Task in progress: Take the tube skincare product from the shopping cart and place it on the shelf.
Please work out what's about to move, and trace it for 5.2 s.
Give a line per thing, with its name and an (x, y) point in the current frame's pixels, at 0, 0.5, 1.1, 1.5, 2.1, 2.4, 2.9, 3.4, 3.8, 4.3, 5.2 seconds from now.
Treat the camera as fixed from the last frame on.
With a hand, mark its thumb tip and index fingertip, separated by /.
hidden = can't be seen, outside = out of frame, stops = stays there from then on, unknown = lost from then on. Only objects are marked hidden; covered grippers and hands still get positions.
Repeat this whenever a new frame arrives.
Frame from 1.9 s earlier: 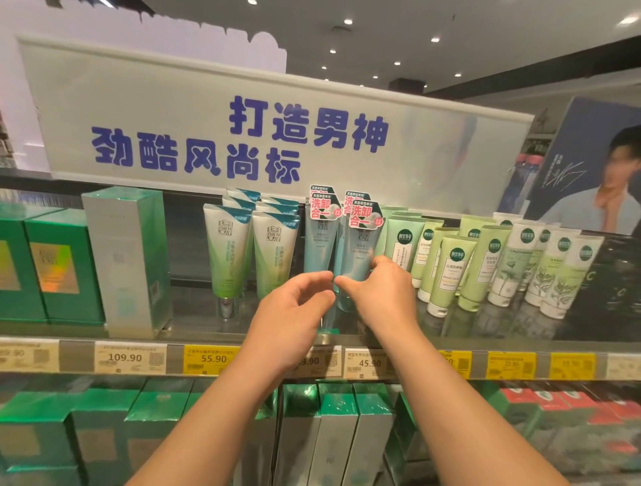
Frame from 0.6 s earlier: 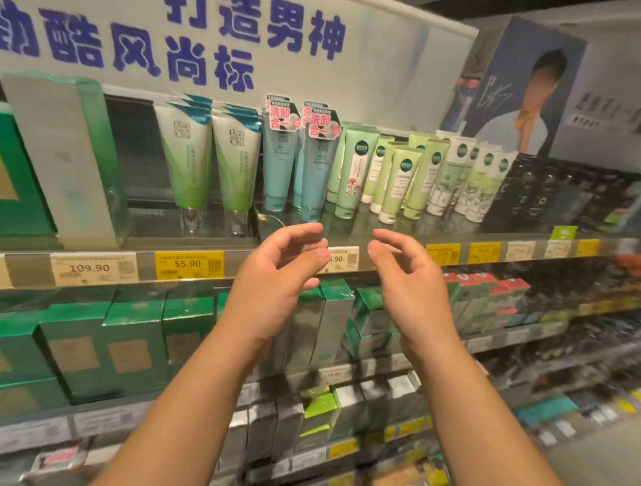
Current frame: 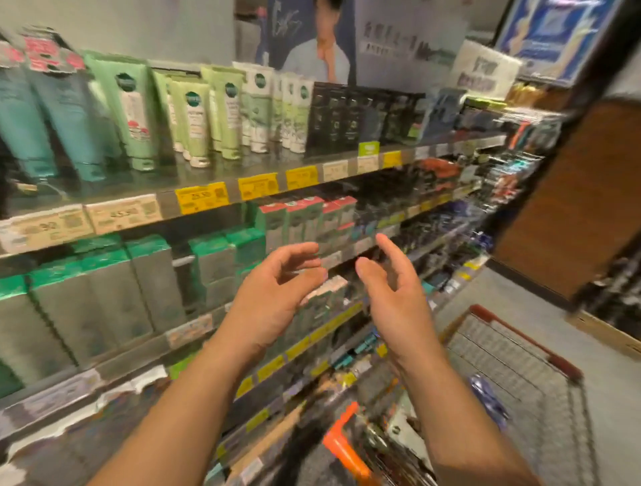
blue tube with pink sticker: hidden hidden hidden (450, 414) (450, 414) (450, 414) (450, 414) (450, 416) (450, 410) (483, 378) (376, 286)
left hand: (330, 271)/(321, 248) (493, 352)/(492, 330) (481, 352)/(489, 343) (485, 365)/(491, 362) (479, 393)/(478, 394) (467, 401)/(467, 403) (457, 408)/(456, 410) (450, 414)/(449, 417) (453, 415)/(451, 417) (461, 387)/(458, 384) (386, 321)/(382, 285)
right hand: (362, 253)/(375, 228) (554, 359)/(564, 340) (538, 386)/(551, 373) (518, 401)/(532, 395) (465, 416)/(477, 421) (450, 424)/(465, 428) (446, 425)/(459, 428) (442, 433)/(457, 440) (446, 422)/(455, 428) (472, 387)/(475, 393) (400, 295)/(384, 279)

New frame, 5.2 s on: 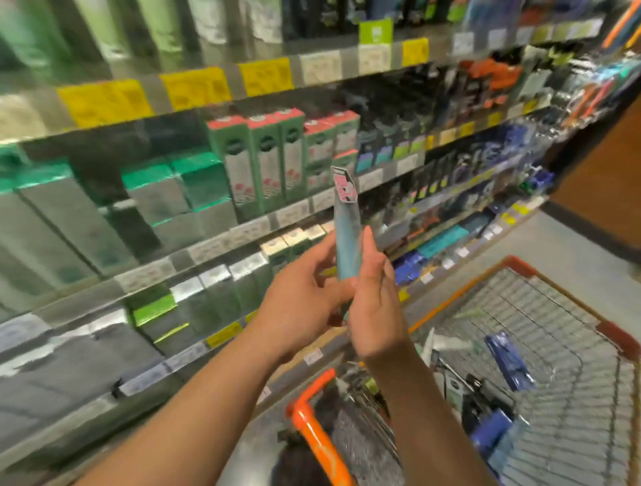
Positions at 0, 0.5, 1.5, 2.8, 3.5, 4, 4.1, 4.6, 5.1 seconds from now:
blue tube with pink sticker: (348, 233) (4, 182) outside outside outside outside outside hidden hidden
left hand: (359, 281)/(359, 231) (26, 257)/(12, 182) outside outside outside outside outside (264, 281)/(273, 282) (431, 437)/(426, 425)
right hand: (372, 248)/(366, 222) (29, 221)/(49, 165) outside outside outside outside outside/(28, 139) (346, 324)/(353, 301) outside/(499, 485)

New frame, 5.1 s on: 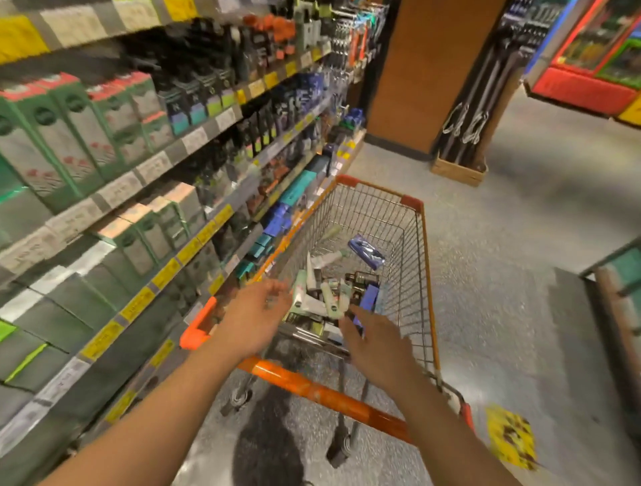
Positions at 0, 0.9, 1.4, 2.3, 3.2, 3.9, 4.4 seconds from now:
wire shopping cart with orange trim: (346, 291) (360, 276) (358, 256) (345, 241) (355, 240) stops
left hand: (291, 293)/(291, 292) (311, 316)/(300, 303) (314, 289)/(308, 278) (325, 259)/(313, 254) (333, 235)/(324, 241) (315, 259)/(306, 265) (302, 265)/(297, 272)
right hand: (341, 312)/(348, 305) (348, 340)/(360, 328) (352, 311)/(365, 301) (357, 279)/(363, 283) (344, 256)/(344, 265) (312, 267)/(319, 267) (305, 270)/(314, 274)

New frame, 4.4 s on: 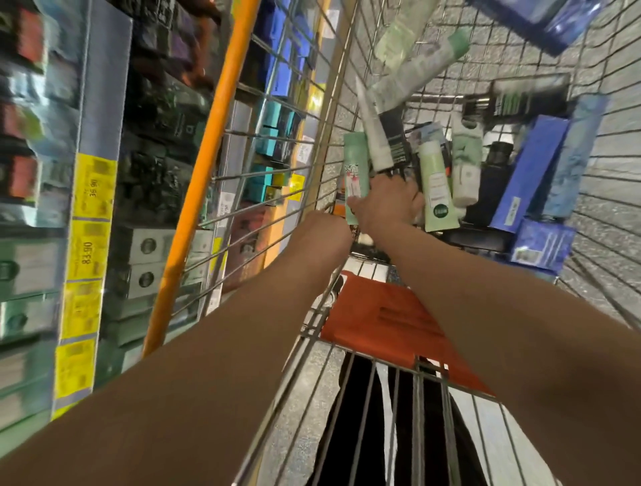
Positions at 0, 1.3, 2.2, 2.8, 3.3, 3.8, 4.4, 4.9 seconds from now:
green tube with red flower label: (356, 175) (107, 31) hidden hidden hidden hidden hidden hidden

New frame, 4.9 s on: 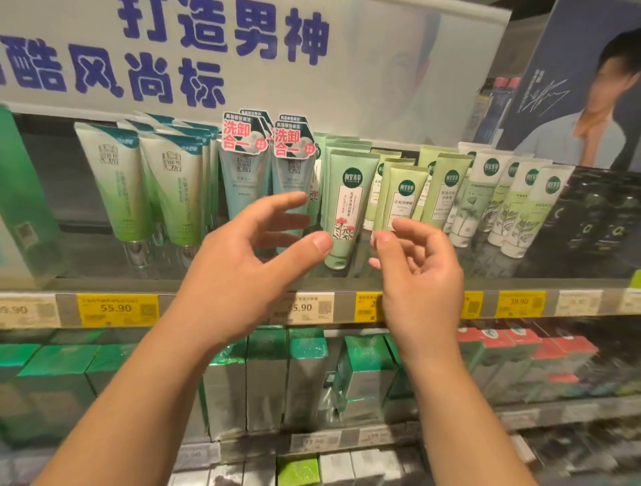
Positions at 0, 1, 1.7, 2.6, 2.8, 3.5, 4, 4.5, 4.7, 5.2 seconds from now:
left hand: (325, 238)/(312, 192) outside unknown
right hand: (381, 234)/(391, 225) outside unknown

